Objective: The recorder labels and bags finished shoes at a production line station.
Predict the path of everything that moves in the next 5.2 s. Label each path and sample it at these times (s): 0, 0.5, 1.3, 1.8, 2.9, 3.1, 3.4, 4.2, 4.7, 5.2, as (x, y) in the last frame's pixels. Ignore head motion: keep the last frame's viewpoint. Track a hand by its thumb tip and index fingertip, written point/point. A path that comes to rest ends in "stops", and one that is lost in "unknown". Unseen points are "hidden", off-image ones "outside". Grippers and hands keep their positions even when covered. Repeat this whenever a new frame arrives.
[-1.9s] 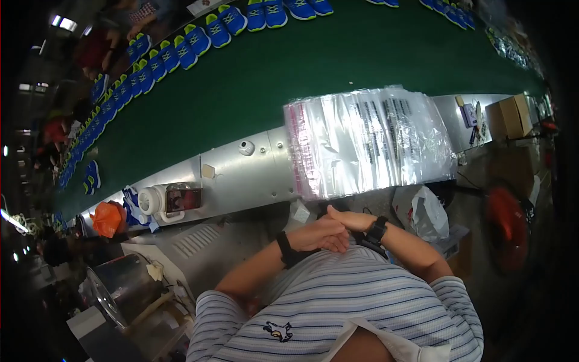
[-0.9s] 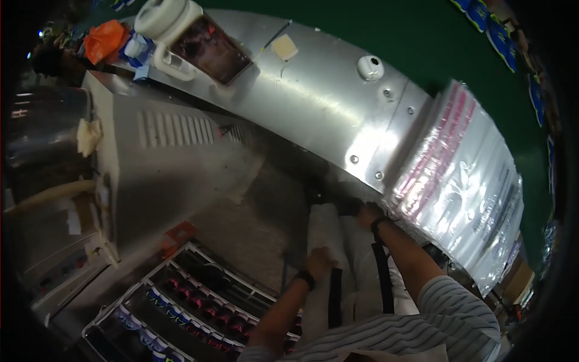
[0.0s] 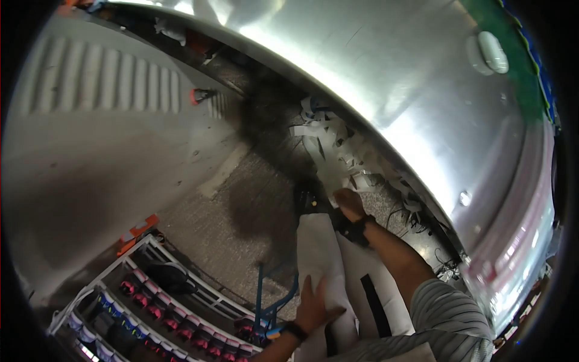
white label backing strip: (331, 174) (434, 342) hidden hidden hidden hidden hidden hidden (493, 316) hidden
clear plastic bag: (516, 244) (516, 244) (516, 244) (516, 244) (522, 243) (517, 236) (522, 237) (541, 241) (525, 273) (524, 297)
small white label: hidden hidden hidden hidden (518, 209) (509, 202) (513, 196) (512, 245) hidden hidden
left hand: (343, 310)/(323, 277) (406, 361)/(418, 344) unknown
right hand: (338, 196)/(335, 195) (483, 336)/(456, 333) unknown

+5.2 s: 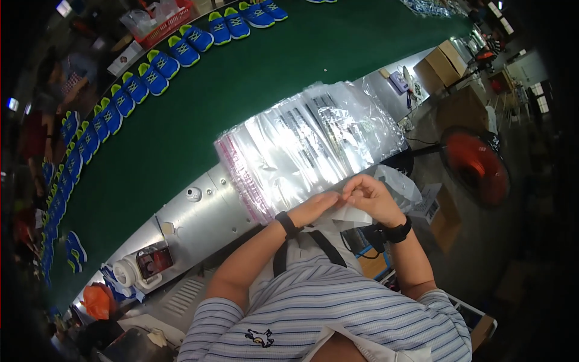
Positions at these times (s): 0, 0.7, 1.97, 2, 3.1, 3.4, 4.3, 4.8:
white label backing strip: (348, 214) (308, 232) hidden hidden hidden hidden hidden (372, 177)
clear plastic bag: (280, 163) (280, 163) (280, 157) (280, 156) (280, 153) (281, 155) (278, 154) (349, 130)
small white label: hidden hidden (248, 182) (247, 181) (245, 172) (253, 173) (290, 173) hidden
left hand: (336, 198)/(343, 200) (295, 226)/(290, 219) (240, 184)/(254, 184) (239, 184)/(254, 184) (238, 175)/(258, 174) (245, 177)/(261, 178) (272, 159)/(292, 172) (264, 194)/(273, 194)
right hand: (349, 200)/(348, 192) (307, 223)/(305, 224) (282, 181)/(286, 178) (282, 180)/(286, 177) (270, 189)/(276, 185) (281, 183)/(286, 180) (297, 204)/(297, 189) (392, 143)/(384, 146)

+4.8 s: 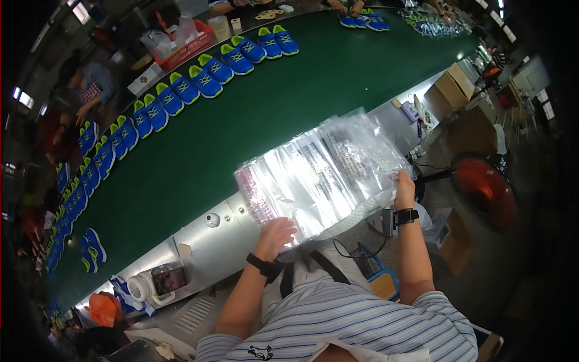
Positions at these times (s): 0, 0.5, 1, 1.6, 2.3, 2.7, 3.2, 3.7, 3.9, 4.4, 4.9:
white label backing strip: (383, 203) (362, 244) (323, 254) (309, 255) hidden hidden hidden (338, 224) (383, 205) (345, 258) (308, 268)
clear plastic bag: (288, 190) (288, 190) (288, 190) (288, 190) (291, 191) (291, 190) (284, 192) (316, 187) (365, 159) (362, 167) (362, 167)
small white label: hidden hidden hidden hidden (259, 215) (271, 211) hidden hidden hidden hidden hidden
left hand: (279, 219)/(287, 219) (344, 229)/(352, 227) (313, 246)/(306, 238) (291, 249)/(299, 248) (251, 219)/(263, 216) (260, 212)/(273, 210) (294, 201)/(299, 203) (258, 218)/(265, 213) (263, 222)/(267, 217) (331, 247)/(337, 247) (298, 255)/(294, 249)
right hand: (402, 170)/(394, 173) (366, 233)/(363, 223) (331, 251)/(329, 251) (308, 250)/(312, 248) (286, 217)/(292, 215) (292, 215)/(296, 214) (293, 221)/(296, 216) (339, 184)/(331, 188) (401, 173)/(392, 180) (353, 246)/(350, 238) (318, 263)/(318, 264)

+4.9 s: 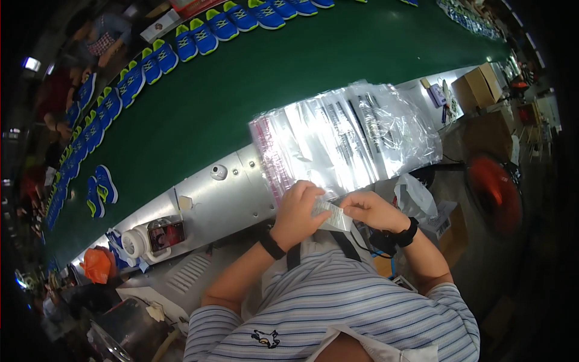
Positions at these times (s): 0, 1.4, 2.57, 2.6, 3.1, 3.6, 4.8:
white label backing strip: (333, 217) hidden (391, 174) (396, 176) (377, 227) (366, 233) (313, 233)
clear plastic bag: (312, 149) (311, 148) (376, 132) (385, 131) (392, 130) stops
left hand: (325, 200)/(321, 193) (266, 167)/(276, 168) (276, 175)/(284, 171) (276, 176)/(284, 171) (358, 208)/(366, 209) (338, 230)/(344, 228) (306, 221)/(312, 220)
right hand: (345, 214)/(343, 216) (307, 170)/(309, 170) (406, 146)/(397, 145) (418, 147)/(410, 146) (383, 214)/(382, 202) (381, 236)/(372, 221) (312, 219)/(321, 221)

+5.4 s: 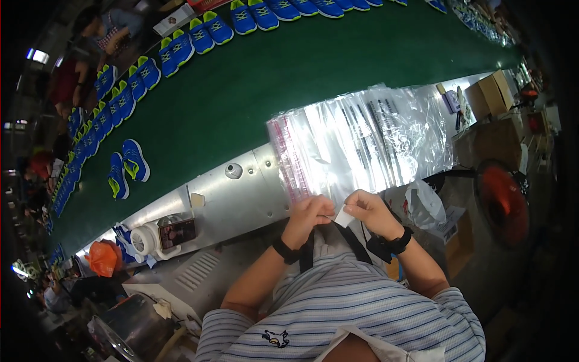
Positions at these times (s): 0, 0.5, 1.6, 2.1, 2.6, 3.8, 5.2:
white label backing strip: (344, 217) (343, 204) hidden hidden (382, 187) (346, 224) hidden
clear plastic bag: (329, 150) (329, 150) (329, 152) (327, 149) (372, 147) (413, 133) (413, 133)
clear plastic bag: hidden hidden hidden hidden hidden (322, 165) (325, 149)
small white label: hidden (316, 195) (293, 165) hidden hidden hidden hidden
left hand: (323, 198)/(329, 204) (307, 191)/(315, 193) (281, 165)/(295, 169) (332, 164)/(336, 168) (276, 168)/(287, 165) (337, 222)/(331, 219) (285, 173)/(296, 175)
right hand: (346, 208)/(349, 208) (354, 205)/(356, 202) (331, 173)/(333, 174) (332, 182)/(334, 177) (407, 152)/(400, 151) (347, 214)/(348, 215) (316, 179)/(326, 175)

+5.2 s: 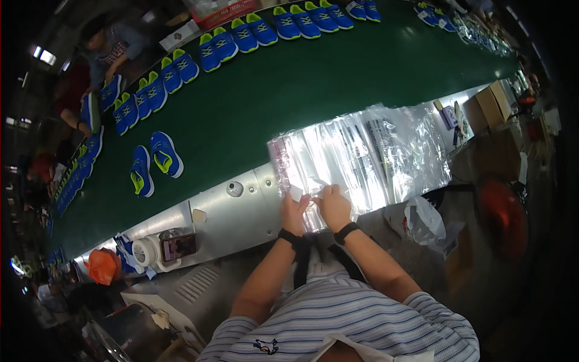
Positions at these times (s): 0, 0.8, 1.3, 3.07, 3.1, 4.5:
white label backing strip: hidden hidden (391, 199) (340, 249) (340, 249) hidden
clear plastic bag: (327, 170) (329, 168) (377, 156) (410, 157) stops
clear plastic bag: hidden hidden (326, 186) (326, 186) (326, 186) (333, 172)
small white label: (296, 193) (340, 182) hidden hidden hidden hidden
left hand: (289, 193)/(299, 195) (336, 173)/(343, 183) (307, 199)/(311, 196) (327, 239)/(330, 237) (327, 239)/(330, 237) (296, 185)/(306, 190)
right hand: (318, 199)/(328, 195) (341, 206)/(344, 193) (409, 165)/(397, 169) (335, 234)/(337, 234) (335, 234)/(338, 234) (335, 194)/(337, 195)

